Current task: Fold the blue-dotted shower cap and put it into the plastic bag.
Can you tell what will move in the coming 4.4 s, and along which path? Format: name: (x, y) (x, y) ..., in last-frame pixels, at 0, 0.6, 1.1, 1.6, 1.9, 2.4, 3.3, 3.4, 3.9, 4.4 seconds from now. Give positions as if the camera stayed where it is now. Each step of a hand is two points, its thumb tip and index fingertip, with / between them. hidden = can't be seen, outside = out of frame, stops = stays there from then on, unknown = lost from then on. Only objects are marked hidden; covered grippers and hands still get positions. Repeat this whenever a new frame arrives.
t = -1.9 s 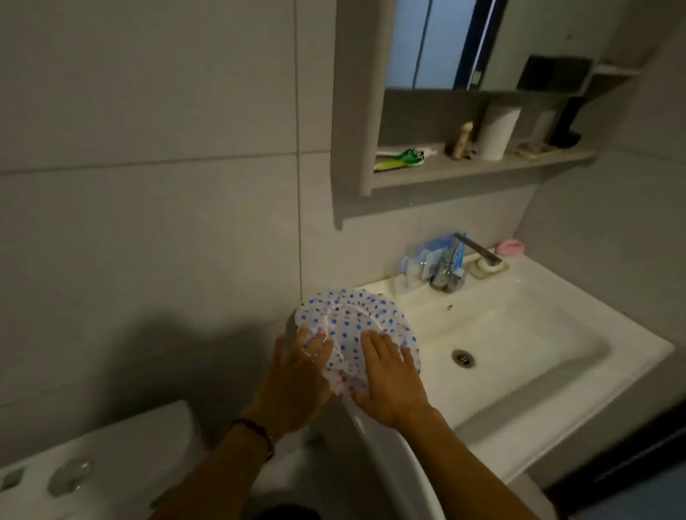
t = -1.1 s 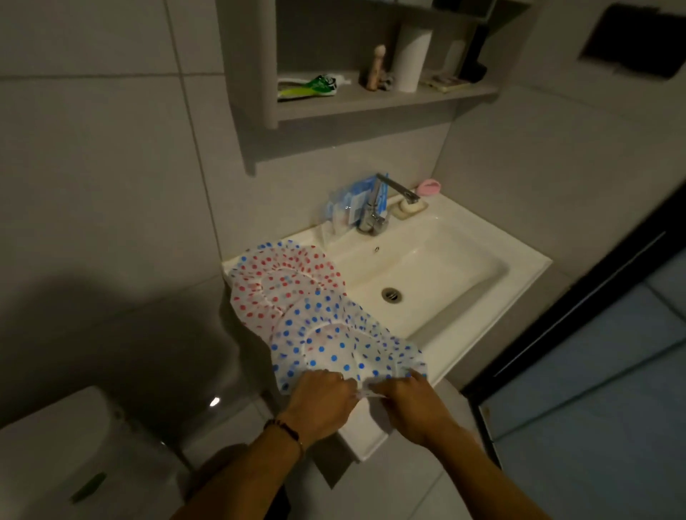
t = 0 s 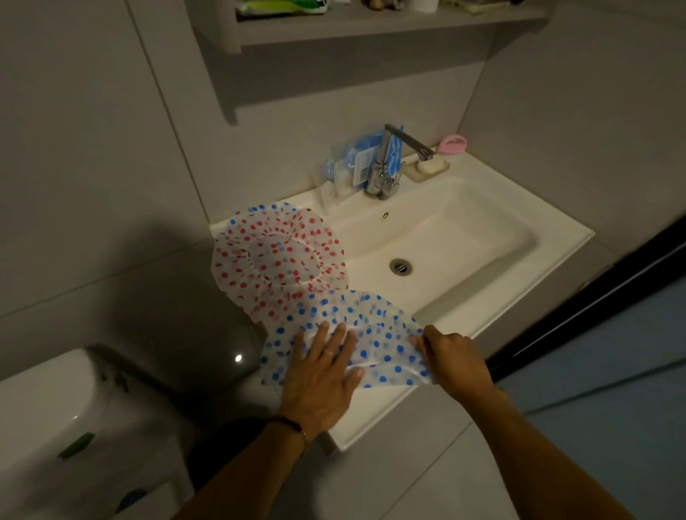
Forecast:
blue-dotted shower cap: (348, 338) (362, 335) (361, 337) (357, 357) (381, 354) (411, 337) (368, 349) (363, 352) stops
left hand: (363, 364)/(354, 326) (354, 377)/(342, 332) (349, 374)/(336, 342) (350, 387)/(346, 351) (373, 373)/(363, 346) (422, 389)/(399, 313) (351, 376)/(363, 345) (333, 382)/(351, 349) (328, 364)/(330, 322) (344, 366)/(336, 337)
right hand: (411, 335)/(427, 346) (363, 364)/(364, 328) (368, 363)/(372, 327) (338, 321)/(345, 293) (387, 299)/(407, 308) (435, 339)/(427, 328) (371, 412)/(373, 341) (377, 405)/(370, 353) (401, 344)/(406, 356) (407, 335)/(422, 351)

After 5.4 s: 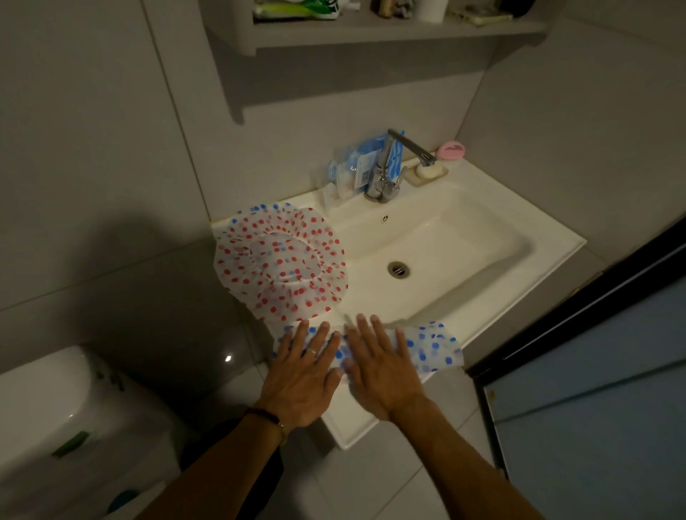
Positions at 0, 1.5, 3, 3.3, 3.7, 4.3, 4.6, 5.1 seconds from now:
blue-dotted shower cap: (370, 347) (366, 367) (362, 348) (360, 342) (362, 352) (361, 347) (361, 343) (361, 341)
left hand: (342, 367)/(332, 342) (346, 432)/(359, 371) (348, 394)/(352, 357) (348, 392)/(353, 359) (355, 408)/(353, 359) (347, 374)/(343, 362) (344, 393)/(348, 360) (345, 379)/(336, 375)
right hand: (346, 360)/(351, 325) (367, 422)/(365, 399) (372, 393)/(373, 360) (361, 391)/(361, 366) (375, 400)/(382, 364) (375, 366)/(380, 370) (371, 360)/(376, 363) (367, 380)/(367, 361)

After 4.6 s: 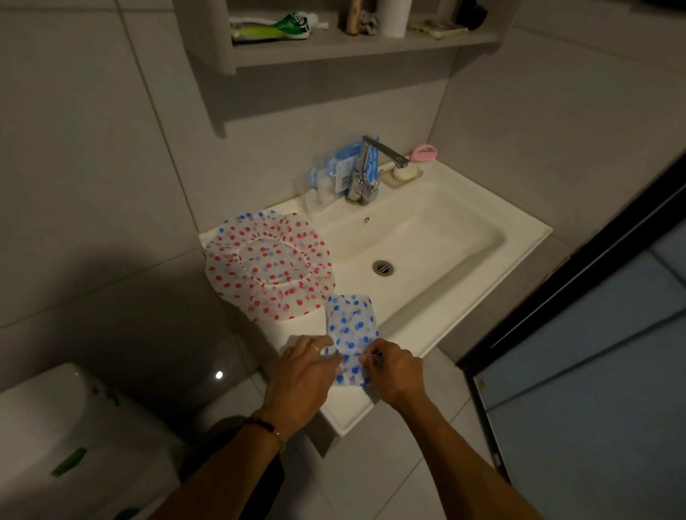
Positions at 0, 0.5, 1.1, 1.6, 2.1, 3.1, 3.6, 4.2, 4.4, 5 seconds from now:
blue-dotted shower cap: (352, 336) (351, 334) (350, 338) (353, 331) (356, 342) (353, 343) (355, 340) (354, 356) (344, 356) (358, 354)
left hand: (338, 384)/(340, 353) (338, 369)/(330, 368) (341, 381)/(338, 352) (343, 359)/(339, 344) (327, 390)/(342, 353) (347, 376)/(344, 339) (346, 352)/(342, 345) (332, 389)/(334, 353) (336, 359)/(335, 347) (337, 353)/(332, 348)
right hand: (362, 351)/(367, 353) (359, 369)/(358, 353) (368, 381)/(365, 351) (363, 356)/(359, 351) (367, 353)/(373, 344) (374, 370)/(372, 345) (367, 354)/(367, 356) (367, 346)/(367, 342) (341, 361)/(350, 337) (369, 353)/(379, 315)

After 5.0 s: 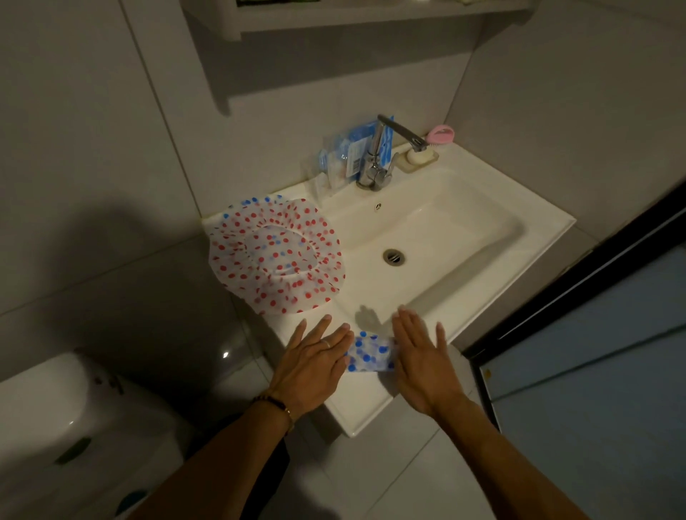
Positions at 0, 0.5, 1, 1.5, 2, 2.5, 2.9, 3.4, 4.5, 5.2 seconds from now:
blue-dotted shower cap: (370, 352) (373, 354) (372, 350) (384, 290) (381, 209) (378, 201) (384, 218) (452, 245) (446, 227) (477, 219)
clear and blue plastic bag: (349, 155) (349, 155) (349, 155) (349, 155) (349, 155) (348, 155) (354, 160) (377, 224) (391, 251) (429, 250)
left hand: (347, 351)/(342, 343) (345, 365)/(341, 346) (348, 367)/(347, 339) (363, 283)/(367, 272) (357, 198)/(351, 187) (343, 175)/(337, 170) (345, 194)/(351, 185) (388, 210)/(395, 201) (412, 222)/(432, 216) (432, 230)/(437, 218)
right hand: (383, 354)/(392, 311) (396, 372)/(402, 340) (373, 345)/(381, 344) (392, 286)/(393, 277) (387, 208)/(388, 203) (383, 198)/(386, 193) (388, 217)/(392, 211) (456, 246)/(462, 245) (455, 224)/(457, 220) (485, 224)/(489, 218)

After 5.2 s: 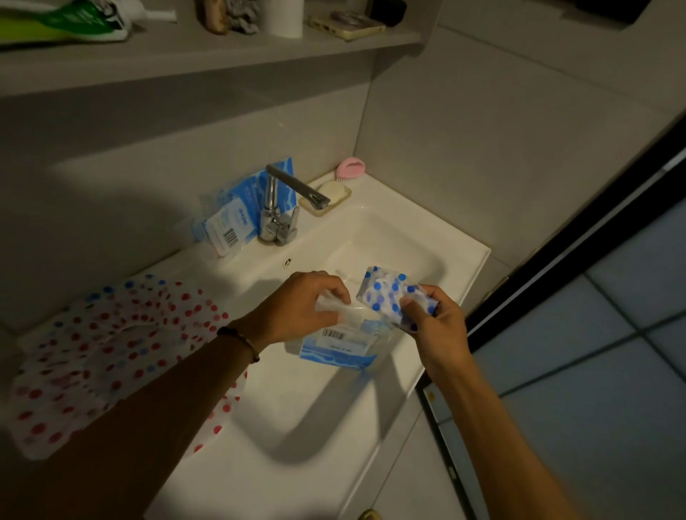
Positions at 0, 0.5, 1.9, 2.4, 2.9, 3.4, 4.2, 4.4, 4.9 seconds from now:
clear and blue plastic bag: (343, 335) (310, 362) (338, 370) (340, 372) (356, 383) (353, 354) (426, 300) (440, 256) (438, 210)
left hand: (342, 315)/(346, 301) (349, 290)/(349, 284) (352, 290)/(339, 288) (343, 290)/(337, 283) (336, 293)/(349, 300) (350, 286)/(352, 281) (375, 276)/(379, 267) (394, 251)/(394, 242) (407, 216)/(397, 192)
right hand: (402, 300)/(405, 293) (395, 288)/(390, 284) (359, 303)/(376, 279) (372, 305)/(370, 297) (401, 304)/(382, 305) (381, 291)/(395, 270) (415, 258)/(427, 250) (403, 294)/(424, 254) (416, 233)/(421, 209)

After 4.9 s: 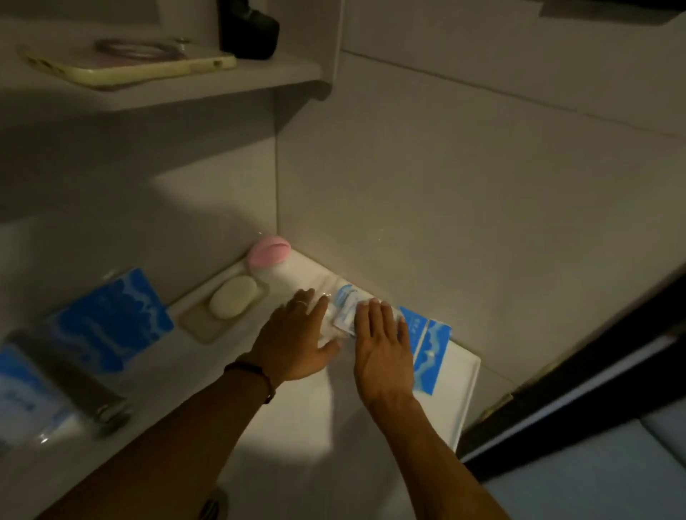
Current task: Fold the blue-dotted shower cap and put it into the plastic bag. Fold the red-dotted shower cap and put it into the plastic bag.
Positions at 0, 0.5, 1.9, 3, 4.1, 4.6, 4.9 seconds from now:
clear and blue plastic bag: (386, 330) (369, 314) (328, 395) stops
left hand: (340, 338)/(324, 295) (328, 316)/(327, 281) unknown
right hand: (361, 353)/(367, 313) (331, 331)/(358, 296) outside unknown

